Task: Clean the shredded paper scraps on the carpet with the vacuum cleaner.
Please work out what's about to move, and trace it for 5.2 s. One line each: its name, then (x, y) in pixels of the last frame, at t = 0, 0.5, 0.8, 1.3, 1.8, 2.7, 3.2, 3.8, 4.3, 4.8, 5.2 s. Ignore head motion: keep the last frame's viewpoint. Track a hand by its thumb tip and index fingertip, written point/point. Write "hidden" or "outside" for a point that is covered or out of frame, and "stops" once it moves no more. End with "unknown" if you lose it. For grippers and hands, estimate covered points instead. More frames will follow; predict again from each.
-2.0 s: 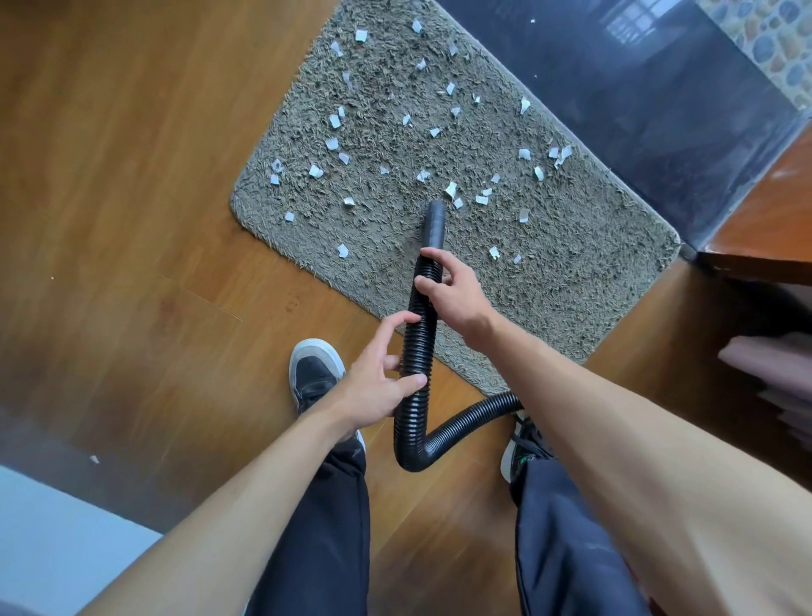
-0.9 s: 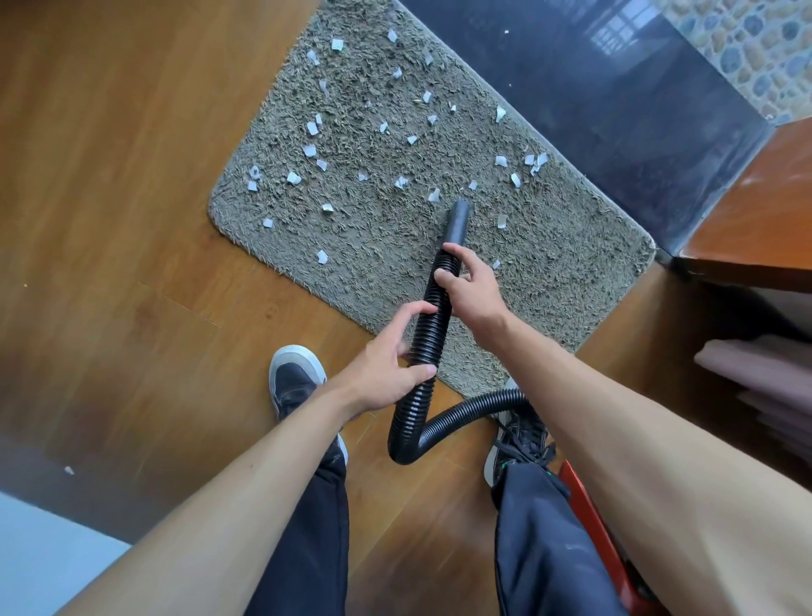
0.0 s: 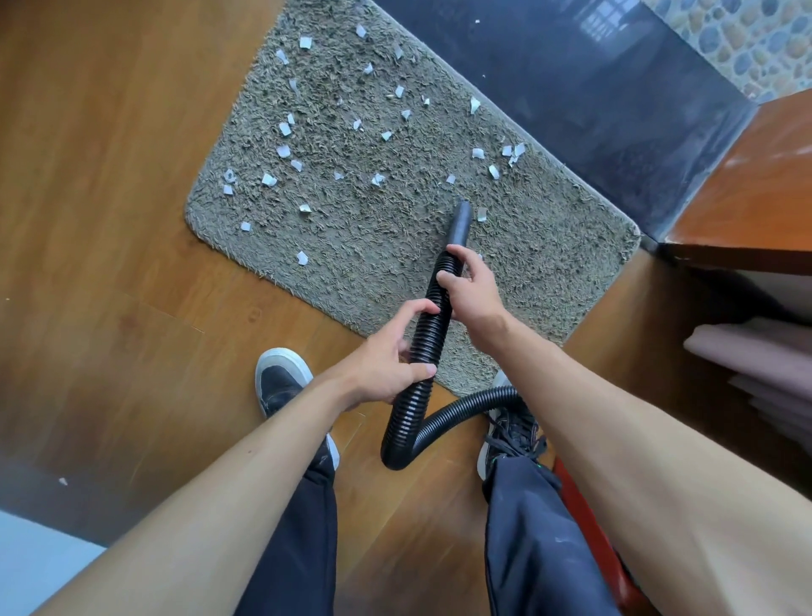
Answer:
black ribbed vacuum hose: (416, 386) (438, 404) (435, 436) (408, 432) (430, 439) (491, 420) (450, 388) (405, 344) (429, 321) (457, 323) (468, 320)
left hand: (432, 365)/(443, 308) (462, 386)/(479, 332) (458, 418)/(475, 363) (422, 419)/(431, 360) (447, 426)/(460, 367) (519, 407)/(529, 347) (470, 367)/(483, 308) (418, 327)/(427, 266) (454, 303)/(462, 231) (486, 307)/(509, 234) (501, 302)/(524, 231)
right hand: (441, 279)/(444, 250) (479, 304)/(477, 276) (473, 333)/(474, 306) (427, 322)/(424, 295) (454, 330)/(452, 303) (514, 317)/(508, 289) (470, 276)/(469, 246) (424, 233)/(423, 204) (456, 205)/(453, 178) (497, 217)/(497, 190) (511, 217)/(511, 190)

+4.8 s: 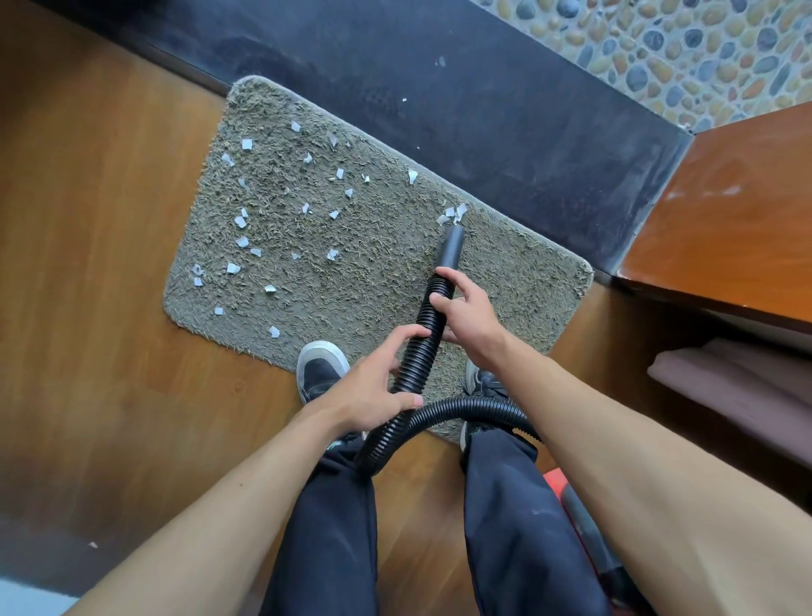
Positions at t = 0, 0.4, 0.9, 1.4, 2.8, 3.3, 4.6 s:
black ribbed vacuum hose: (398, 411) (408, 407) (391, 402) (418, 413) (401, 429) (422, 393) (397, 394)
left hand: (420, 398)/(433, 331) (433, 393)/(447, 326) (410, 388)/(420, 322) (441, 398)/(459, 333) (419, 415)/(424, 345) (447, 375)/(456, 310) (416, 377)/(421, 311)
right hand: (433, 300)/(432, 271) (446, 297)/(445, 269) (419, 287)/(416, 259) (459, 304)/(458, 275) (419, 310)/(413, 281) (452, 279)/(448, 250) (420, 279)/(414, 250)

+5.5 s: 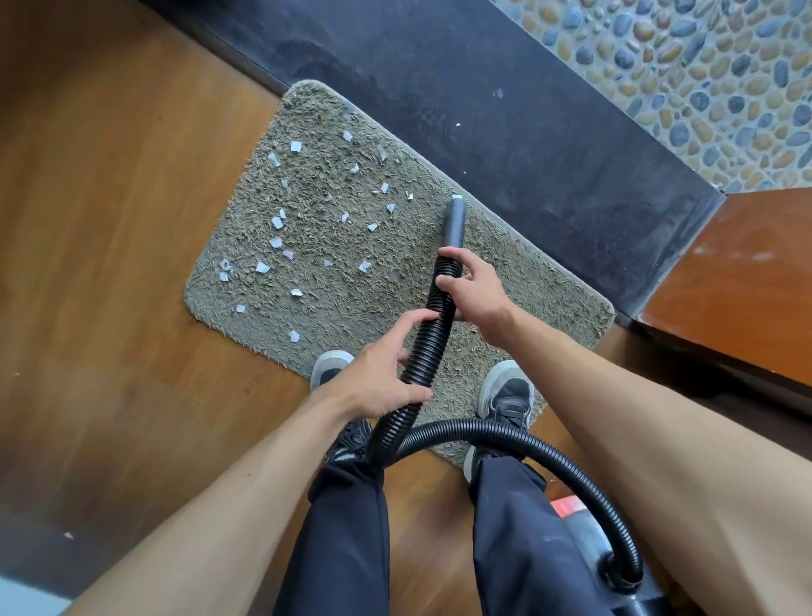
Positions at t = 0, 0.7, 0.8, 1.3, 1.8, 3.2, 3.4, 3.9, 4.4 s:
black ribbed vacuum hose: (406, 406) (425, 401) (425, 401) (409, 406) (392, 407) (361, 422) (368, 402) (376, 380) (372, 378)
left hand: (430, 394)/(441, 314) (451, 385)/(459, 306) (452, 384)/(457, 306) (429, 391)/(433, 315) (406, 389)/(401, 315) (368, 404)/(354, 332) (374, 384)/(363, 310) (384, 365)/(369, 281) (380, 360)/(361, 278)
right hand: (442, 281)/(437, 251) (460, 278)/(454, 249) (458, 278)/(453, 249) (430, 282)/(423, 251) (393, 279)/(392, 247) (354, 298)/(348, 263) (363, 277)/(360, 243) (371, 246)/(367, 214) (362, 245)/(355, 212)

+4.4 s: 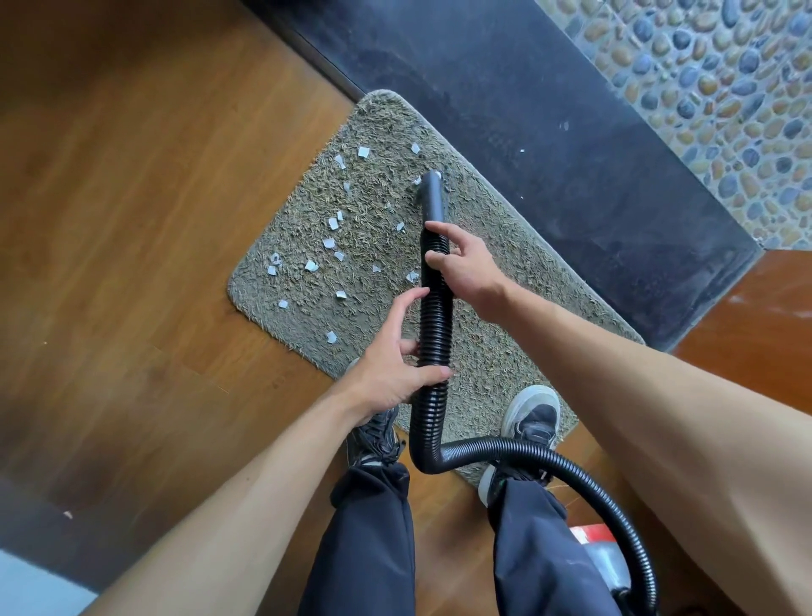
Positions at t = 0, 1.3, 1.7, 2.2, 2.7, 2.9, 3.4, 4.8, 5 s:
black ribbed vacuum hose: (431, 391) (416, 364) (390, 373) (388, 364) (370, 380) (372, 379) (381, 373) (390, 482) (381, 490)
left hand: (447, 375)/(436, 291) (427, 343)/(410, 261) (397, 354)/(367, 272) (391, 345)/(368, 263) (372, 357)/(339, 280) (375, 356)/(344, 280) (382, 348)/(350, 271) (408, 464)/(402, 382) (397, 474)/(391, 389)
right hand: (432, 258)/(426, 225) (411, 231)/(401, 198) (368, 245)/(356, 210) (374, 233)/(363, 198) (344, 252)/(327, 218) (350, 248)/(333, 217) (356, 245)/(338, 212) (412, 347)/(411, 318) (401, 352)/(396, 322)

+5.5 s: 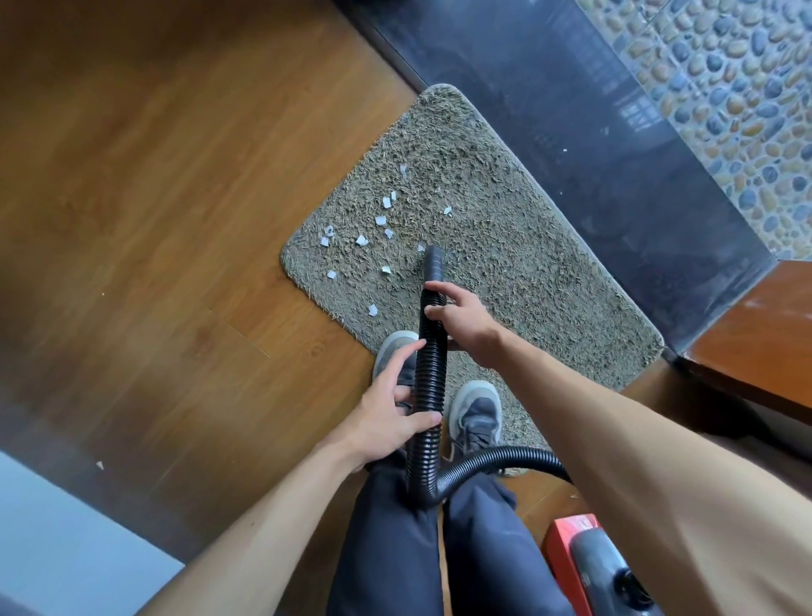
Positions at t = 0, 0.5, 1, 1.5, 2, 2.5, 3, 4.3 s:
black ribbed vacuum hose: (426, 434) (424, 424) (442, 397) (435, 395) (426, 375) (407, 358) (421, 369) (372, 384)
left hand: (439, 418)/(430, 343) (438, 406)/(426, 333) (459, 377)/(454, 307) (454, 374)/(449, 304) (436, 356)/(426, 287) (408, 336)/(391, 272) (428, 351)/(423, 282) (373, 364)/(367, 303)
right hand: (429, 313)/(423, 285) (425, 301)/(417, 272) (454, 280)/(447, 252) (452, 276)/(447, 249) (430, 258)/(423, 229) (396, 242)/(388, 213) (433, 256)/(432, 229) (375, 271)/(366, 243)

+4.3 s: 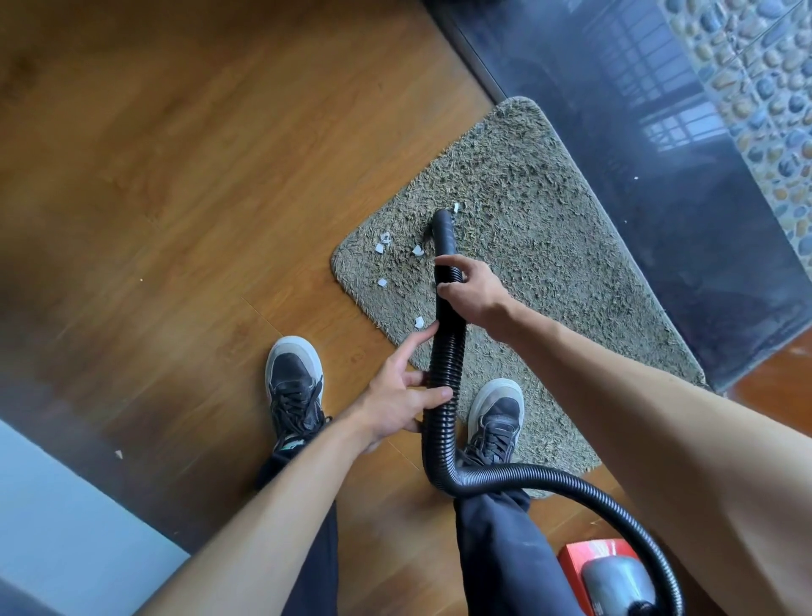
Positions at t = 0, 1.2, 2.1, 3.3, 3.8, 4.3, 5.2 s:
black ribbed vacuum hose: (440, 411) (408, 430) (427, 399) (394, 477) (396, 518) (382, 516) (361, 466)
left hand: (450, 393)/(444, 326) (416, 410)/(414, 335) (437, 380)/(440, 304) (404, 462)/(412, 384) (410, 504)/(417, 426) (391, 506)/(390, 427) (367, 451)/(353, 378)
right hand: (447, 290)/(436, 259) (417, 304)/(411, 272) (446, 279)/(440, 246) (417, 351)/(413, 320) (418, 390)/(414, 360) (395, 386)/(390, 355) (362, 340)/(352, 308)

